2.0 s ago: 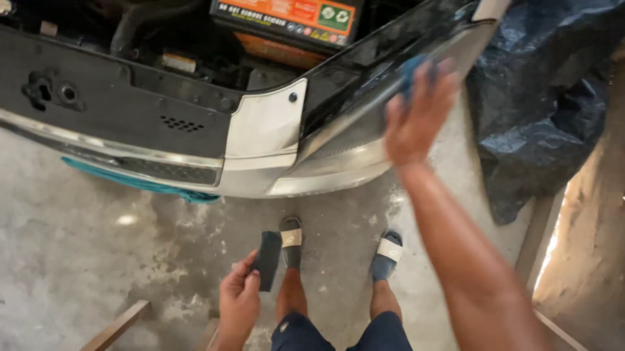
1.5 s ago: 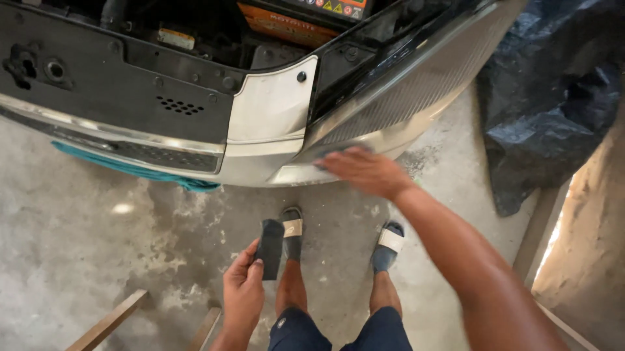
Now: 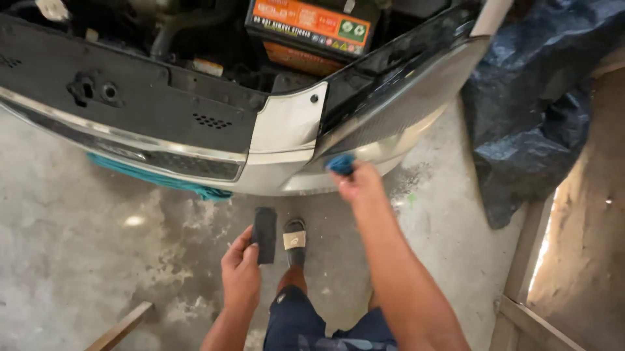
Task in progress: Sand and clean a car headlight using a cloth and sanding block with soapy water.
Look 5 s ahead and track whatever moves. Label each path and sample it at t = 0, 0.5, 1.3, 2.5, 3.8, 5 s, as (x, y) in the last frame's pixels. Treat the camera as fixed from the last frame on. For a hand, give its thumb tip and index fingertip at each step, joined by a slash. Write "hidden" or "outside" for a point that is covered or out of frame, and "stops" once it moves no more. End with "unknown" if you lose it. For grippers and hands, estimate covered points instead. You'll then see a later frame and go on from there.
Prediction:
small blue cloth: (341, 165) (327, 217) (285, 314) (377, 201) (408, 184) (437, 169)
dark gray sanding block: (265, 235) (269, 222) (311, 287) (365, 295) (422, 213) (421, 222)
left hand: (254, 246)/(256, 226) (256, 234)/(259, 210) (310, 323)/(295, 280) (352, 212)/(375, 178) (395, 222)/(410, 184) (418, 203)/(435, 166)
right hand: (353, 159)/(345, 157) (335, 215)/(322, 194) (318, 276)/(308, 266) (360, 289)/(358, 280) (410, 223)/(432, 202) (417, 223)/(429, 209)

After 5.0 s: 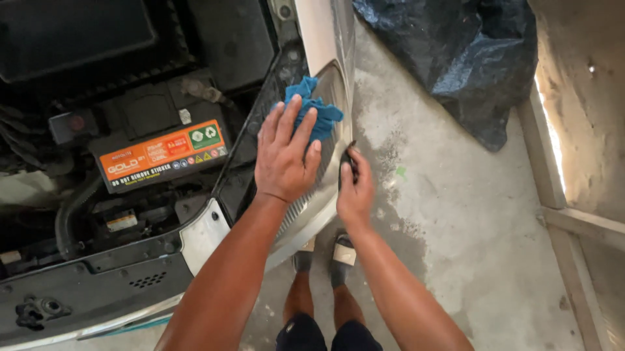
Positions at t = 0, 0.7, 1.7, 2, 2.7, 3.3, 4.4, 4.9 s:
small blue cloth: (313, 110) (315, 111) (308, 109) (309, 118) (309, 111) (303, 114) (304, 111) (299, 113)
dark gray sanding block: (349, 163) hidden (342, 165) hidden hidden hidden hidden (334, 136)
left hand: (314, 142)/(311, 109) (319, 151)/(315, 117) (310, 147)/(307, 114) (310, 154)/(309, 120) (309, 151)/(308, 117) (306, 151)/(305, 117) (306, 152)/(302, 118) (302, 149)/(298, 114)
right hand: (345, 165)/(350, 150) (348, 113)/(348, 94) (342, 175)/(345, 160) (345, 127)/(346, 111) (336, 121)/(339, 98) (329, 139)/(331, 111) (339, 120)/(341, 101) (338, 145)/(339, 127)

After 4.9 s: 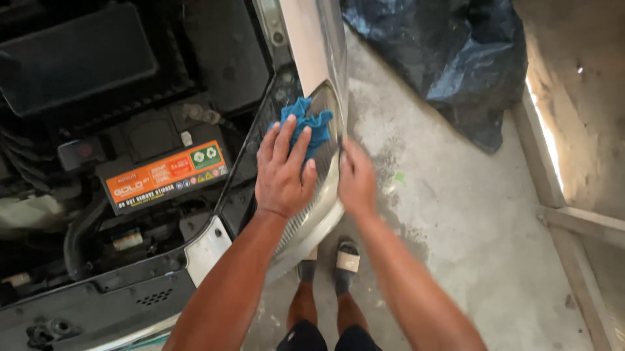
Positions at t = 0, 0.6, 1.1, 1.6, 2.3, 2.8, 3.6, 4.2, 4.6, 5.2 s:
small blue cloth: (308, 124) (311, 117) (308, 118) (308, 116) (308, 116) (309, 106) (323, 149) (275, 193) (233, 306) outside
dark gray sanding block: (341, 143) (346, 139) (347, 143) (347, 173) (337, 153) (329, 137) (382, 235) (353, 277) (319, 289) outside
left hand: (312, 158)/(307, 125) (313, 157)/(310, 123) (313, 159)/(308, 126) (312, 156)/(307, 122) (312, 154)/(307, 122) (312, 151)/(308, 119) (339, 192)/(332, 171) (280, 235)/(278, 215) (234, 319)/(228, 304) outside
right hand: (344, 152)/(345, 135) (348, 151)/(349, 134) (351, 153)/(350, 138) (348, 176)/(349, 162) (346, 153)/(348, 138) (341, 131)/(341, 111) (396, 229)/(381, 212) (355, 285)/(350, 261) (324, 297)/(321, 278) outside/(264, 340)

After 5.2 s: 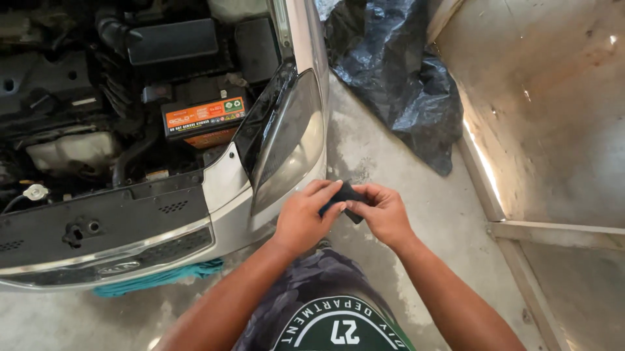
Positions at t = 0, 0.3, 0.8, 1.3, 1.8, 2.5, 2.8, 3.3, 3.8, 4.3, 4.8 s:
small blue cloth: (323, 210) (294, 220) (261, 200) (257, 98) (308, 73) (295, 74) (281, 65) (277, 63) (275, 59) (279, 60) (280, 62)
dark gray sanding block: (349, 200) (316, 196) (287, 186) (312, 152) (349, 144) (325, 76) (300, 100) (297, 101) (299, 88) (307, 79) hidden
left hand: (343, 206)/(340, 183) (301, 197)/(302, 190) (267, 181)/(264, 175) (253, 121)/(253, 106) (325, 99)/(328, 71) (298, 102)/(296, 78) (285, 95)/(282, 69) stops
right hand: (351, 204)/(348, 193) (313, 203)/(311, 174) (284, 183)/(286, 175) (312, 148)/(314, 139) (350, 140)/(354, 129) (327, 80)/(330, 66) (303, 107)/(302, 92) (302, 112)/(299, 97) (305, 98)/(301, 81) (314, 89)/(311, 73) (316, 71)/(314, 55)

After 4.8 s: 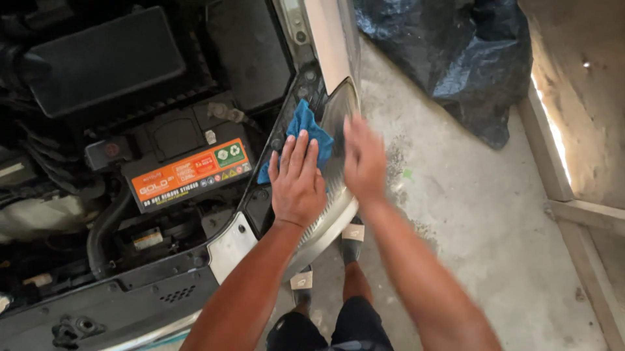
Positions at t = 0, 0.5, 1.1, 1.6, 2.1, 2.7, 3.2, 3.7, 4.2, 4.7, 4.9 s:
right hand: (350, 135)/(347, 119) (349, 119)/(348, 99) (344, 137)/(339, 121) (350, 147)/(339, 128) (346, 122)/(338, 103) (349, 131)/(340, 114) (345, 159)/(338, 143) (348, 146)/(338, 127) (342, 127)/(332, 106) (342, 128)/(333, 104) (344, 156)/(333, 136)

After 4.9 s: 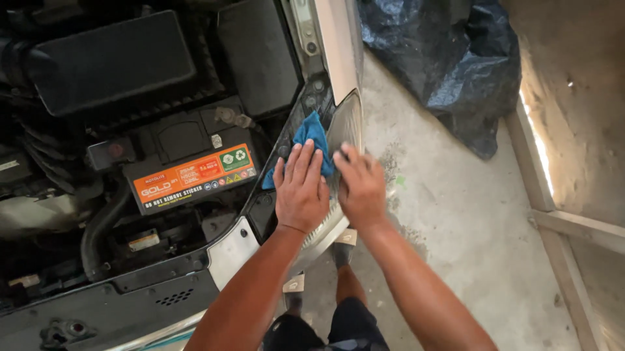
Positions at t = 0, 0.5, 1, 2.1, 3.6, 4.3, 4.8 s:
right hand: (346, 170)/(338, 150) (359, 153)/(351, 137) (359, 133)/(356, 118) (358, 149)/(350, 133) (362, 174)/(355, 157) (350, 169)/(341, 147) (351, 188)/(341, 168)

